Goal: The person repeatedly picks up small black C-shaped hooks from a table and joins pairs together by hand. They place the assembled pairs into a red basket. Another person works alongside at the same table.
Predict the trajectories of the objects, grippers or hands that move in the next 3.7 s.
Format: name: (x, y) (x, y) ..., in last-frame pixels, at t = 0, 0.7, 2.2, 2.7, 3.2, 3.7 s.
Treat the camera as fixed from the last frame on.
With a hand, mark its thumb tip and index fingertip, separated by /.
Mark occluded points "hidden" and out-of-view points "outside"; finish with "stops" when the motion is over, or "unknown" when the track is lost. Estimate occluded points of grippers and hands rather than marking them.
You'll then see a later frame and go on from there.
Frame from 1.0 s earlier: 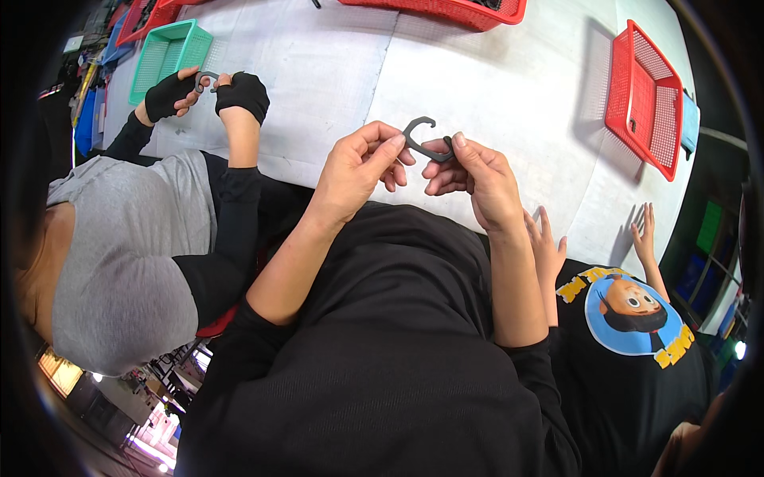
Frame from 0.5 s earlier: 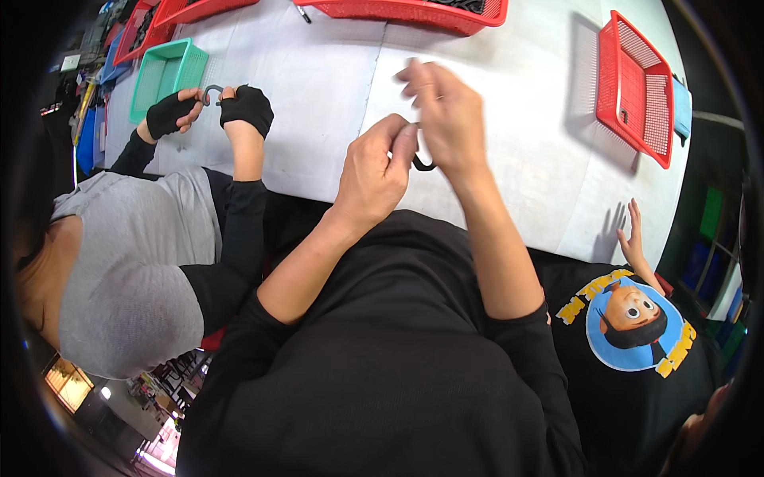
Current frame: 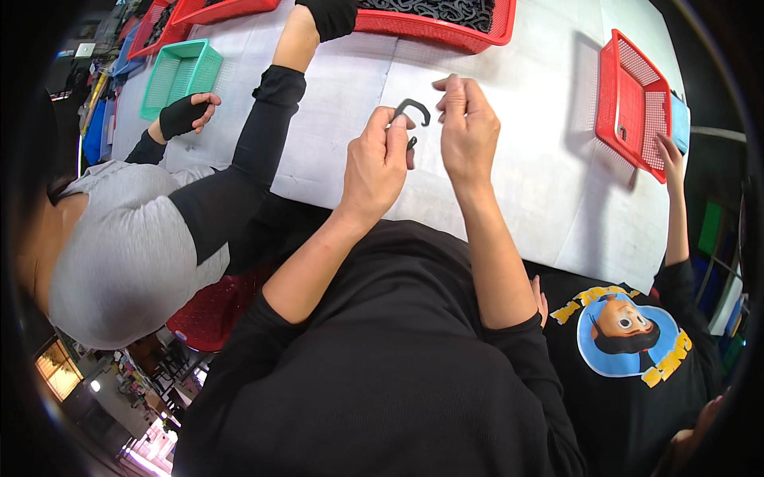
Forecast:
black C-shaped hook: (408, 116) (421, 158) (447, 162) (434, 140) (371, 167) hidden
large red basket of black hooks: (430, 19) (430, 19) (430, 19) (430, 19) outside (427, 83)
left hand: (405, 121)/(414, 130) (411, 162)/(423, 171) (438, 148)/(445, 154) (415, 135)/(428, 138) (358, 165)/(378, 158) (367, 95)/(368, 121)
right hand: (447, 80)/(435, 91) (457, 69)/(442, 55) unknown

